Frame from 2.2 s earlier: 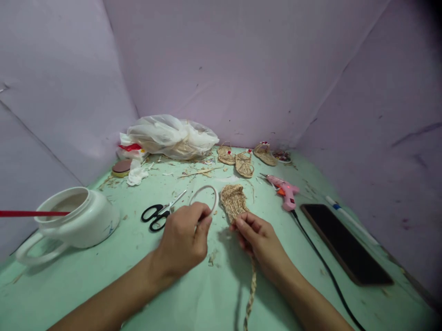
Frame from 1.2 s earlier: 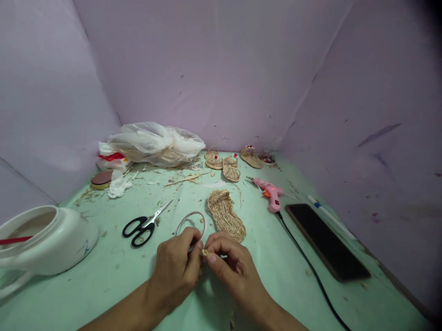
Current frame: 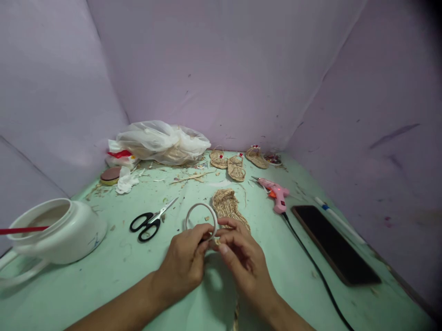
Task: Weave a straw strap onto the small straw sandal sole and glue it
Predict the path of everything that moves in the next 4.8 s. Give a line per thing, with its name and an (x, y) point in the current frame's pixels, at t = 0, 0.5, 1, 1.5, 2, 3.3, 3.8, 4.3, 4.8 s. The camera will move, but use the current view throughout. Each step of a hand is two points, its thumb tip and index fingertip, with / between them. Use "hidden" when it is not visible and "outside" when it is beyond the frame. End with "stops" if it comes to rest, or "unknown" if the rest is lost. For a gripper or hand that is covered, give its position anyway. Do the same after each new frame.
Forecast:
thin white tape roll: (202, 222) (210, 222) (203, 225) (200, 221) (216, 229) (216, 228) (211, 233) (215, 233) (213, 237)
braided straw strap: (237, 311) (235, 316) (236, 301) (232, 312) (238, 279) (241, 285) (232, 298) (235, 290) (229, 299)
left hand: (206, 243)/(215, 233) (205, 249)/(218, 253) (208, 251)/(215, 261) (206, 243)/(209, 256) (195, 249)/(210, 241) (205, 234)/(212, 242) (207, 243)/(212, 252) (205, 239)/(207, 244) (210, 250)/(214, 255)
right hand: (222, 244)/(217, 252) (218, 251)/(213, 258) (221, 244)/(215, 252) (221, 247)/(215, 251) (234, 229)/(232, 238) (242, 223)/(238, 224) (231, 238)/(226, 247) (237, 228)/(234, 228) (227, 240)/(223, 249)

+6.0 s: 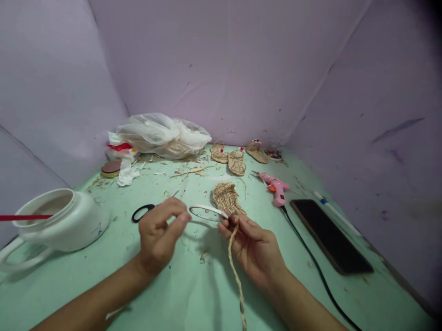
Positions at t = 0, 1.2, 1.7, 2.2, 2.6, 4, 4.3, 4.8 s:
thin white tape roll: (208, 214) (208, 226) (206, 225) (208, 226) (209, 229) (206, 208) stops
braided straw strap: (237, 279) (235, 291) (233, 285) (233, 279) (233, 287) (237, 286) (237, 298) (234, 305)
small white tape strip: hidden hidden hidden (220, 234) (224, 239) (213, 238) (212, 232) (205, 247)
left hand: (189, 214)/(195, 219) (217, 240)/(205, 257) (211, 238)/(212, 254) (212, 236)/(215, 255) (217, 239)/(215, 258) (207, 240)/(207, 250) (211, 234)/(206, 241) (214, 238)/(206, 244)
right hand: (237, 219)/(238, 220) (228, 226)/(224, 227) (225, 223)/(230, 226) (225, 223)/(231, 228) (228, 230)/(234, 236) (216, 230)/(220, 233) (216, 232)/(213, 231) (218, 241)/(208, 240)

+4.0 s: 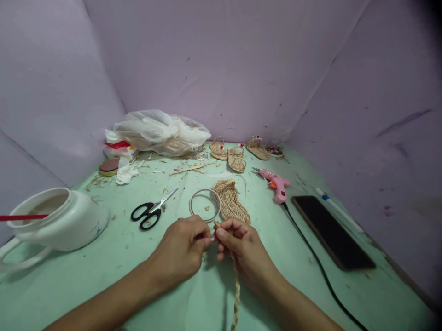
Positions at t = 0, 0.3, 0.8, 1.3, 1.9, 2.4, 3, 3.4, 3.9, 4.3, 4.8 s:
braided straw strap: (237, 285) (237, 296) (234, 305) (235, 290) (233, 303) (231, 290) (228, 290) (230, 292) (229, 294) (231, 292) (230, 295)
small white tape strip: (213, 236) (211, 231) (204, 246) (212, 238) (215, 229) (213, 226) (207, 239) (210, 236) (210, 236) (213, 235) (214, 235)
left hand: (207, 238)/(206, 249) (210, 233)/(205, 239) (213, 237)/(205, 243) (217, 240)/(201, 234) (213, 235)/(212, 244) (212, 235)/(212, 248) (208, 238)/(209, 242) (210, 237)/(209, 241) (211, 239)/(211, 244) (209, 233)/(209, 243) (216, 242)/(213, 252)
right hand: (215, 228)/(220, 231) (216, 230)/(212, 230) (218, 240)/(207, 238) (216, 236)/(215, 243) (218, 242)/(212, 241) (216, 233)/(212, 232) (217, 236)/(211, 243) (216, 241)/(211, 235) (217, 240)/(212, 239) stops

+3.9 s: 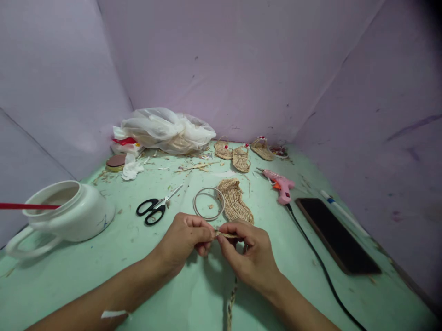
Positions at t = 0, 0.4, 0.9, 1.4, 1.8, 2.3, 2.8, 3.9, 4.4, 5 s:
braided straw strap: (233, 290) (234, 287) (234, 291) (259, 294) (235, 296) (234, 295) (246, 299) (271, 307) (268, 294) (268, 297)
left hand: (216, 235)/(216, 241) (214, 230)/(214, 239) (221, 238)/(218, 248) (217, 242)/(216, 248) (215, 237)/(215, 244) (220, 237)/(217, 244) (221, 240)/(215, 245) (217, 237)/(210, 238) (216, 238)/(215, 240) (209, 209)/(216, 210)
right hand: (222, 237)/(217, 236) (225, 234)/(219, 237) (223, 235)/(220, 237) (220, 233)/(224, 240) (222, 234)/(213, 241) (226, 234)/(221, 237) (222, 233)/(223, 244) (211, 248)/(215, 242) (216, 248)/(219, 254) (214, 235)/(220, 239)

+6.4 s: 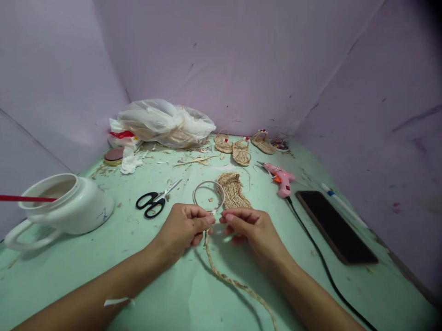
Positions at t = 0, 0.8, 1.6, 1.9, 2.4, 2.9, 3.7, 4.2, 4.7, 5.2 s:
braided straw strap: (231, 281) (231, 292) (231, 293) (231, 293) (231, 294) (231, 294) (230, 294) (230, 294) (230, 293) (224, 281)
small white tape strip: (213, 213) (217, 224) (217, 224) (218, 225) (217, 225) (218, 226) (217, 225) (218, 224) (218, 224) (221, 218)
left hand: (219, 219)/(214, 228) (218, 229)/(216, 234) (217, 229)/(213, 236) (216, 230)/(214, 237) (216, 230)/(213, 236) (217, 229)/(214, 237) (217, 230)/(215, 237) (217, 229)/(215, 236) (216, 229)/(213, 234) (221, 225)/(214, 231)
right hand: (222, 216)/(221, 218) (215, 226)/(216, 232) (217, 229)/(217, 233) (218, 229)/(218, 233) (218, 228)/(218, 232) (219, 229)/(218, 232) (218, 230)/(218, 232) (218, 229)/(218, 232) (218, 228)/(219, 231) (224, 221)/(224, 225)

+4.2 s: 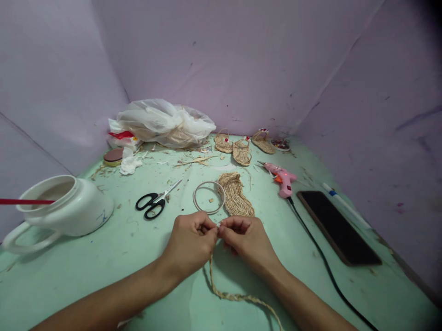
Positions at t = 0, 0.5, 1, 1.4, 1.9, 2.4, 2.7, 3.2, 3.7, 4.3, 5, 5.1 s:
braided straw strap: (231, 297) (232, 297) (226, 284) (215, 293) (214, 283) (224, 280) (240, 294) (231, 283) (247, 283) (279, 280) (270, 281) (270, 280)
small white tape strip: (219, 225) (219, 225) (221, 219) (225, 233) (225, 223) (249, 218) (231, 276) (232, 300) (234, 330) stops
left hand: (217, 231)/(216, 238) (217, 231)/(214, 236) (222, 227)/(214, 232) (215, 239)/(211, 240) (217, 231)/(210, 236) (212, 221)/(205, 227) (214, 216)/(210, 221) (219, 218)/(216, 231) (197, 198)/(195, 206) (198, 236)/(199, 239) (202, 233)/(208, 239) (190, 217)/(199, 215)
right hand: (218, 230)/(219, 233) (219, 229)/(219, 233) (225, 223)/(224, 227) (231, 230)/(226, 234) (234, 219)/(233, 222) (250, 220)/(249, 224) (233, 289)/(238, 279) (219, 225)/(214, 215) (237, 208)/(237, 209) (258, 194)/(254, 194) (246, 206)/(242, 199) (244, 205)/(241, 200)

